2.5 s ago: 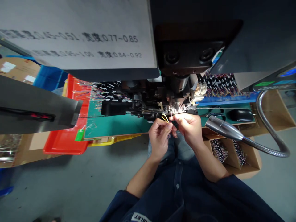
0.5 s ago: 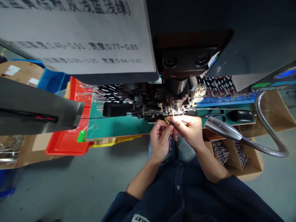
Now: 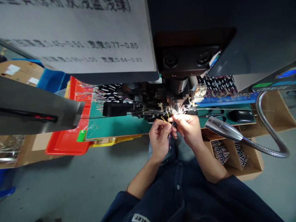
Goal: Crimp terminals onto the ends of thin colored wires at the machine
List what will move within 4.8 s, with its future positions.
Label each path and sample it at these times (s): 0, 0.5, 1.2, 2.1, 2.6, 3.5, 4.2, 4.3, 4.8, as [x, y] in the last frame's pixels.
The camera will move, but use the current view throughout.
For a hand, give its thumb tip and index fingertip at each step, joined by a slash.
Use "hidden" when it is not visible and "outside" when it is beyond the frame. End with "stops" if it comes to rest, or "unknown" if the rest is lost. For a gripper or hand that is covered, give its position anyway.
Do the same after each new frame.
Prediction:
multicolored wire bundle with black sleeve: [171, 126] [171, 126] [172, 127] [171, 126] [171, 126] [173, 129] [173, 128] [173, 128] [176, 145]
left hand: [169, 123]/[167, 128] [169, 122]/[167, 127] [171, 124]/[167, 130] [172, 125]/[169, 130] [170, 123]/[167, 128] [173, 125]/[170, 129] [172, 124]/[169, 128] [173, 124]/[169, 129] [176, 138]/[171, 143]
right hand: [172, 114]/[169, 123] [172, 114]/[168, 122] [171, 116]/[167, 122] [169, 117]/[166, 124] [172, 114]/[168, 121] [169, 120]/[166, 124] [172, 114]/[168, 122] [171, 115]/[167, 120] [175, 129]/[170, 138]

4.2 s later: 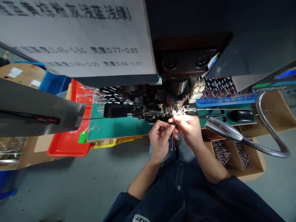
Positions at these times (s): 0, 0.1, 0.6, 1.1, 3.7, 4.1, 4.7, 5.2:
multicolored wire bundle with black sleeve: [173, 129] [173, 129] [176, 146] [178, 144] hidden hidden hidden hidden
multicolored wire bundle with black sleeve: hidden hidden hidden hidden hidden [115, 103] [137, 134] [170, 146]
left hand: [172, 125]/[169, 129] [173, 125]/[169, 129] [176, 139]/[171, 144] [177, 139]/[172, 140] [124, 112]/[122, 104] [124, 110]/[121, 98] [138, 136]/[138, 136] [169, 149]/[171, 144]
right hand: [172, 115]/[168, 123] [171, 116]/[167, 121] [176, 130]/[171, 139] [186, 145]/[180, 138] unknown

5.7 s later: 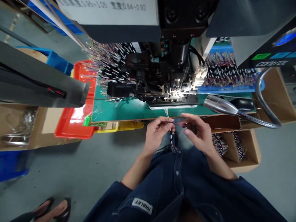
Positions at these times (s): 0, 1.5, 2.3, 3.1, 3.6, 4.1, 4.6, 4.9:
multicolored wire bundle with black sleeve: [171, 131] [174, 129] [175, 127] [177, 124] [173, 122] [171, 117] [172, 116] [172, 114]
left hand: [173, 123]/[172, 122] [178, 124]/[174, 127] [179, 126]/[173, 128] [179, 130]/[175, 130] [177, 120]/[169, 123] [173, 114]/[169, 117] [172, 109]/[170, 114] [172, 109]/[170, 114]
right hand: [182, 129]/[181, 116] [177, 119]/[174, 121] [176, 115]/[174, 116] [175, 116]/[174, 123] [173, 115]/[170, 117] [173, 111]/[168, 111] [173, 107]/[167, 107] [172, 107]/[167, 106]

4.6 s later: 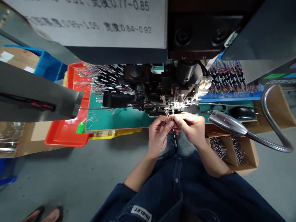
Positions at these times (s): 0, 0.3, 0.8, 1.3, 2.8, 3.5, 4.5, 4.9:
multicolored wire bundle with black sleeve: [173, 127] [173, 126] [173, 125] [172, 123] stops
left hand: [174, 121]/[170, 125] [173, 121]/[170, 124] [172, 119]/[171, 122] [169, 116]/[169, 119] stops
right hand: [174, 118]/[168, 118] [173, 118]/[167, 117] [175, 114]/[169, 117] [176, 108]/[172, 117] stops

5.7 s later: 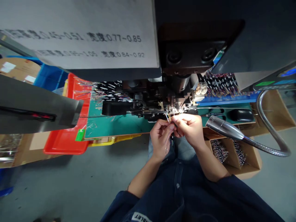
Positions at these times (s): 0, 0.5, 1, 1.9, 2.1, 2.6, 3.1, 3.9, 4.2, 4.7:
right hand: [169, 117]/[171, 125] [173, 113]/[171, 123] [171, 116]/[168, 119] [172, 114]/[169, 121] [169, 118]/[168, 122] [173, 114]/[169, 121] [170, 117]/[167, 121] [173, 113]/[167, 120] [172, 115]/[168, 120] [174, 113]/[170, 123]

